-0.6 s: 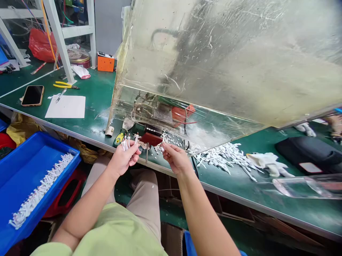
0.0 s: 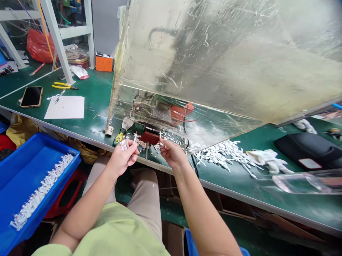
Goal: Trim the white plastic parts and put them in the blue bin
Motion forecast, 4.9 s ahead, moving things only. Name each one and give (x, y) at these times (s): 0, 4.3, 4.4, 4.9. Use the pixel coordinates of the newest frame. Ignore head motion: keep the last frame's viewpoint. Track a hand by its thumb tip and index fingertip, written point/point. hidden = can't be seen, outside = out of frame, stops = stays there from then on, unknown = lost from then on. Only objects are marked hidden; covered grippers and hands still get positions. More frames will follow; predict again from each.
scraper with yellow-green handle: (123, 131) (155, 137) (163, 143) (128, 124)
left hand: (140, 144)/(135, 147) (144, 145)/(145, 138) (151, 149)/(152, 142) (125, 128)/(121, 123)
right hand: (159, 139)/(163, 143) (219, 161)/(223, 164) (223, 164)/(228, 166) (248, 183)/(249, 183)

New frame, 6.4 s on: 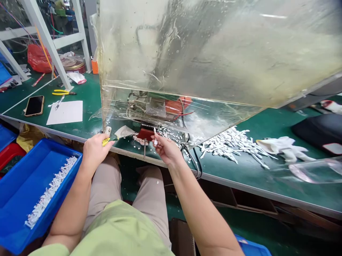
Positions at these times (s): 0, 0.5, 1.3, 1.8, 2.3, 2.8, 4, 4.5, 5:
scraper with yellow-green handle: (116, 137) (116, 137) hidden hidden (123, 129) stops
white plastic part: (155, 137) (155, 135) (149, 121) (149, 121) (149, 121) (152, 131) (128, 135) (126, 137) (114, 133)
right hand: (154, 134)/(153, 137) (153, 131)/(153, 134) (204, 135)/(211, 135) (211, 135)/(214, 131) (225, 127)/(222, 122) (226, 144)/(227, 143) (150, 135)/(149, 140) (148, 132)/(148, 136) (187, 139)/(189, 144)

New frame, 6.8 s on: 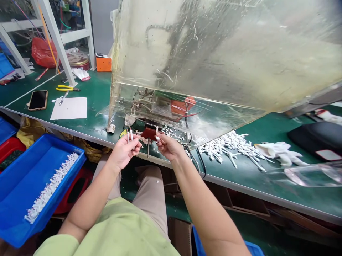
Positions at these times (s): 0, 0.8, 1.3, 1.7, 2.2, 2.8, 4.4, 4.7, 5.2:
white plastic part: (157, 133) (159, 132) (161, 129) (157, 133) (155, 132) (137, 135) hidden hidden hidden
white plastic part: hidden hidden hidden (210, 153) (228, 145) (155, 135) (153, 130) (151, 128) (141, 133)
white plastic part: hidden hidden hidden hidden hidden hidden hidden (246, 136) (156, 134)
bunch of white plastic parts: (130, 137) (131, 134) (129, 129) (147, 132) (144, 135) (129, 140) (141, 131) (144, 129) (132, 137)
left hand: (141, 140)/(138, 138) (141, 138)/(138, 138) (141, 128)/(140, 131) (156, 131)/(156, 138) (159, 138)/(155, 143) (145, 140)/(142, 139) (152, 128)/(151, 135) (156, 128)/(153, 137) (147, 136)/(146, 138)
right hand: (154, 133)/(158, 136) (156, 130)/(158, 136) (217, 151)/(218, 150) (210, 153)/(215, 153) (223, 143)/(231, 147) (154, 135)/(155, 139) (213, 151)/(219, 155) (234, 140)/(242, 139) (156, 132)/(154, 137)

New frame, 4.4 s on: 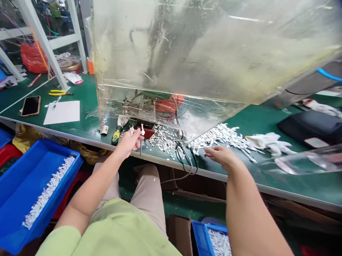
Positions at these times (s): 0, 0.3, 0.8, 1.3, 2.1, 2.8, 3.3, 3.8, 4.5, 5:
white plastic part: (143, 130) (140, 128) (130, 133) hidden hidden hidden hidden hidden hidden hidden
white plastic part: hidden (228, 131) (143, 133) (140, 130) (145, 129) (141, 133) (132, 133) (127, 133) (123, 131) hidden
bunch of white plastic parts: (132, 132) (134, 129) (122, 137) (118, 137) (114, 131) (137, 134) (122, 138) (118, 139) (115, 137) (128, 134)
left hand: (142, 128)/(142, 135) (146, 128)/(143, 136) (135, 136)/(135, 138) (129, 136)/(130, 138) (127, 130)/(125, 134) (144, 136)/(143, 141) (135, 139)/(135, 143) (131, 140)/(131, 145) (127, 138)/(126, 137) (141, 133)/(140, 136)
right hand: (204, 147)/(209, 151) (220, 135)/(227, 133) (145, 132)/(145, 136) (142, 129)/(144, 131) (204, 146)/(208, 149) unknown

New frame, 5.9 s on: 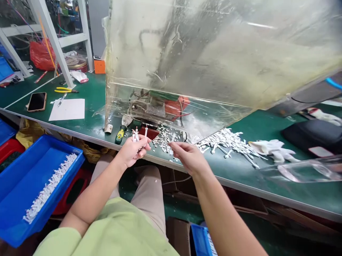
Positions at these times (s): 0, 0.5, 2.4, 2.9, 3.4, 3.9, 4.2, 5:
white plastic part: (146, 132) (129, 133) hidden hidden hidden hidden hidden hidden
white plastic part: (182, 141) (143, 133) hidden (145, 129) (145, 129) (142, 130) (141, 128) (128, 132)
white plastic part: hidden hidden hidden hidden hidden (231, 141) (177, 151) (144, 131)
bunch of white plastic parts: (136, 136) (120, 140) hidden (121, 161) (126, 143) (134, 131) (131, 133) (118, 139)
left hand: (150, 138)/(148, 142) (134, 139)/(134, 142) unknown
right hand: (171, 144)/(169, 146) (143, 131)/(144, 133) unknown

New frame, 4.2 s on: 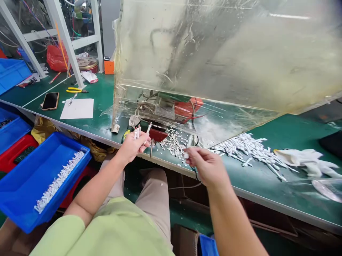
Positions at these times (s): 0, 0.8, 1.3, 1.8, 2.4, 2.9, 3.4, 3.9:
white plastic part: (149, 129) (134, 133) hidden hidden hidden hidden hidden hidden
white plastic part: (186, 155) (151, 132) (152, 130) (154, 130) (158, 134) (140, 131) stops
white plastic part: hidden hidden hidden hidden (215, 156) (156, 136) (153, 132) (154, 132)
bunch of white plastic parts: (137, 134) (124, 139) (121, 136) (130, 135) (144, 136) (129, 136) stops
left hand: (151, 134)/(148, 140) (137, 138)/(136, 143) (135, 136)/(134, 137) (145, 134)/(141, 137) (157, 136)/(152, 141) (144, 137)/(141, 141) stops
right hand: (187, 149)/(184, 152) (150, 130)/(153, 134) (158, 132)/(157, 138) (213, 153)/(220, 160) (217, 148)/(212, 151) (154, 132)/(153, 138) (151, 130)/(151, 132) (151, 128)/(152, 132)

